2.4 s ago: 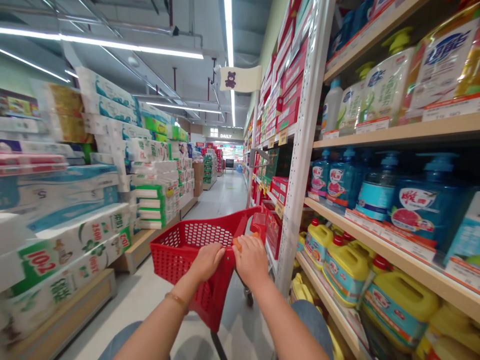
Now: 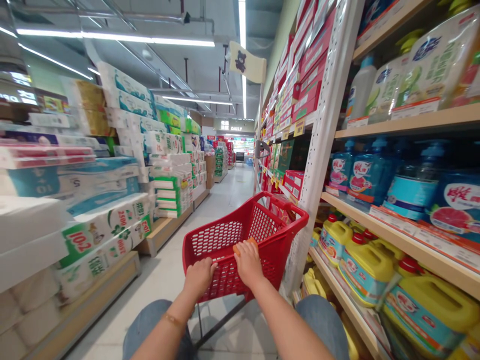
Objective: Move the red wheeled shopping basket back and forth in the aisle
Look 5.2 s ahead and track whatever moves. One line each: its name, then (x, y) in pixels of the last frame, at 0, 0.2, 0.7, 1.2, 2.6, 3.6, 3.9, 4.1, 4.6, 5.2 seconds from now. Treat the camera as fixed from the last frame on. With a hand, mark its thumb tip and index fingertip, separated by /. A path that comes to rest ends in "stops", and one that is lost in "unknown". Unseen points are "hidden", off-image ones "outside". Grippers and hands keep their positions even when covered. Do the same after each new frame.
small red shopping cart with flag: (239, 250) (239, 248) (241, 247) (243, 247) (245, 242) (243, 243) (242, 245) (240, 242) (237, 242) (227, 245)
orange cleaning cloth: (246, 247) (247, 246) (238, 254) (244, 251) (261, 260) (271, 261) (264, 267) (272, 260) (268, 263) (269, 265)
left hand: (215, 263)/(211, 267) (218, 263)/(212, 275) (223, 269)/(218, 281) (223, 279)/(220, 283) (237, 265)/(236, 269) (246, 265)/(243, 273) (247, 268)/(243, 273) (244, 261)/(241, 264) (250, 261)/(247, 263) (248, 262)/(244, 259)
right hand: (237, 253)/(236, 244) (242, 252)/(239, 244) (235, 261)/(231, 252) (239, 261)/(237, 250) (253, 268)/(253, 256) (265, 266)/(263, 256) (260, 275)/(257, 263) (269, 265)/(267, 255) (263, 269)/(259, 259) (266, 272)/(263, 260)

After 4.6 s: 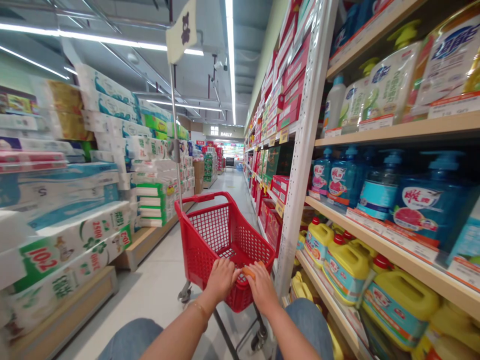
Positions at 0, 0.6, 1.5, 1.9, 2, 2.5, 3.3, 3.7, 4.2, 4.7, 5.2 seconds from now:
small red shopping cart with flag: (223, 250) (213, 254) (213, 263) (211, 266) (212, 266) (212, 267) (221, 265) (223, 264) (223, 260) (229, 257) (233, 254)
orange cleaning cloth: (254, 270) (255, 272) (262, 261) (251, 260) (260, 258) (235, 258) (249, 251) (230, 251) (225, 247) (235, 243) (237, 240)
left hand: (237, 269)/(233, 271) (235, 270)/(231, 267) (213, 256)/(206, 258) (214, 256)/(208, 261) (208, 253)/(201, 257) (209, 255)/(201, 259) (211, 253)/(209, 258) (206, 251)/(209, 241) (190, 252)/(180, 251) (192, 251)/(190, 250) (204, 251)/(193, 250)
right hand: (249, 276)/(246, 266) (253, 279)/(249, 267) (262, 265)/(261, 256) (250, 265)/(249, 253) (258, 263)/(258, 252) (234, 267)/(233, 252) (245, 254)/(244, 245) (227, 257)/(226, 245) (219, 251)/(219, 241) (230, 246)/(231, 237) (233, 244)/(232, 235)

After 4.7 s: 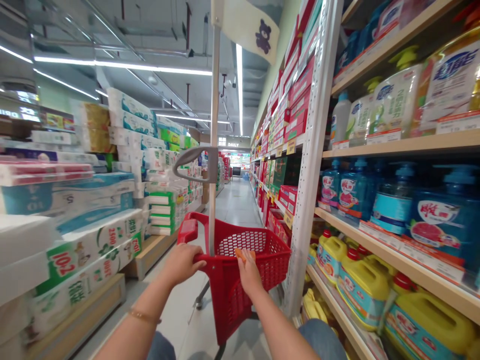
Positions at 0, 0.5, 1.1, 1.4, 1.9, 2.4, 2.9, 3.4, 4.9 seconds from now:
small red shopping cart with flag: (239, 268) (243, 265) (243, 259) (244, 259) (242, 258) (232, 258) (225, 260) (229, 257) (240, 259)
orange cleaning cloth: (245, 254) (247, 251) (234, 259) (229, 254) (227, 259) (231, 261) (250, 253) (247, 246) (251, 239)
left hand: (204, 261)/(201, 259) (215, 261)/(205, 260) (221, 250)/(218, 260) (215, 246)/(215, 254) (213, 251)/(218, 255) (218, 245)/(222, 249) (218, 242)/(221, 238) (217, 244)/(220, 238) (218, 247)/(214, 256)
right hand: (240, 257)/(240, 248) (243, 255)/(242, 245) (227, 268)/(235, 250) (228, 263)/(225, 246) (224, 269)/(221, 250) (219, 272)/(220, 252) (236, 259)/(236, 245) (236, 251)/(235, 240) (241, 242)/(244, 233)

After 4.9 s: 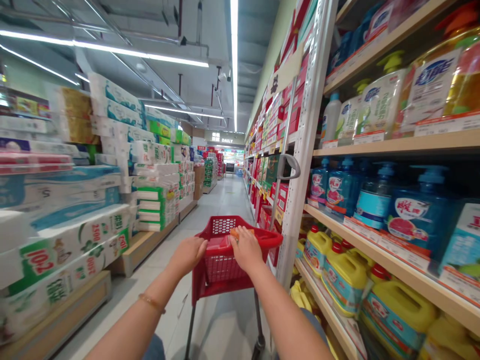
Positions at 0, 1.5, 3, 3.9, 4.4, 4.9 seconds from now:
small red shopping cart with flag: (229, 253) (222, 254) (213, 271) (218, 267) (223, 263) (225, 261)
orange cleaning cloth: (240, 234) (246, 244) (253, 249) (248, 248) (235, 255) (227, 260)
left hand: (207, 241)/(203, 251) (225, 246)/(229, 251) (218, 261)/(217, 270) (191, 270)/(182, 283) (195, 274)/(186, 290) (200, 283)/(195, 296)
right hand: (230, 237)/(233, 228) (239, 248)/(237, 239) (239, 257)/(241, 246) (239, 255)/(239, 245) (227, 263)/(227, 251) (219, 268)/(219, 257)

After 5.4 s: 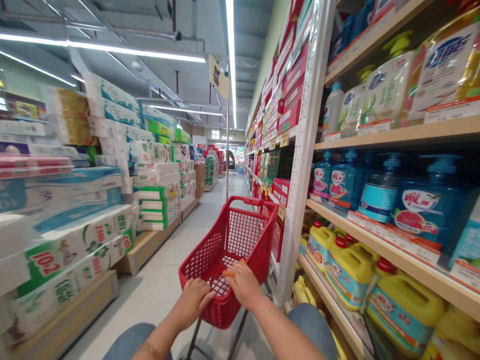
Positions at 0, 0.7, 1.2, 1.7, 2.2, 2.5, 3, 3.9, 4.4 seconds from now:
small red shopping cart with flag: (228, 260) (232, 258) (234, 256) (232, 256) (229, 257) (224, 257) (218, 258) (211, 267) (214, 268)
orange cleaning cloth: (234, 268) (246, 277) (255, 274) (256, 272) (260, 273) (250, 286) (258, 279) (264, 266) (261, 262)
left hand: (213, 293)/(210, 301) (220, 283)/(216, 289) (230, 285)/(229, 293) (233, 289)/(225, 289) (232, 289)/(228, 281) (237, 288)/(231, 281) (236, 274)/(231, 274) (213, 261)/(207, 264) (211, 260)/(204, 263)
right hand: (228, 277)/(225, 269) (239, 286)/(237, 273) (248, 280)/(245, 271) (249, 279)/(247, 268) (256, 277)/(253, 269) (248, 295)/(245, 280) (249, 285)/(250, 270) (262, 269)/(262, 261) (257, 264)/(257, 255)

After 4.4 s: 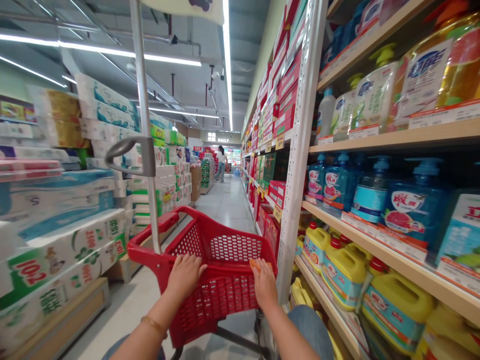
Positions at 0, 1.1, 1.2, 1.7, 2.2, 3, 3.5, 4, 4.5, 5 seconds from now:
small red shopping cart with flag: (210, 272) (221, 278) (221, 275) (217, 271) (217, 271) (224, 262) (221, 255) (213, 259) (210, 259) (218, 259)
orange cleaning cloth: (257, 264) (230, 262) (235, 262) (228, 258) (216, 258) (227, 256) (223, 259) (214, 260) (230, 258) (245, 245)
left hand: (207, 263)/(200, 267) (200, 258)/(199, 249) (190, 254)/(185, 238) (177, 259)/(166, 254) (181, 265)/(166, 266) (192, 255)/(189, 266) (211, 262)/(214, 269) (200, 251)/(203, 252) (191, 246)/(192, 242) (200, 251)/(196, 259)
right hand: (254, 267)/(254, 258) (225, 270)/(226, 256) (230, 267)/(231, 255) (223, 262)/(222, 253) (214, 261)/(211, 250) (222, 262)/(223, 246) (222, 268)/(217, 252) (210, 272)/(205, 253) (214, 273)/(214, 253) (234, 251)/(235, 238)

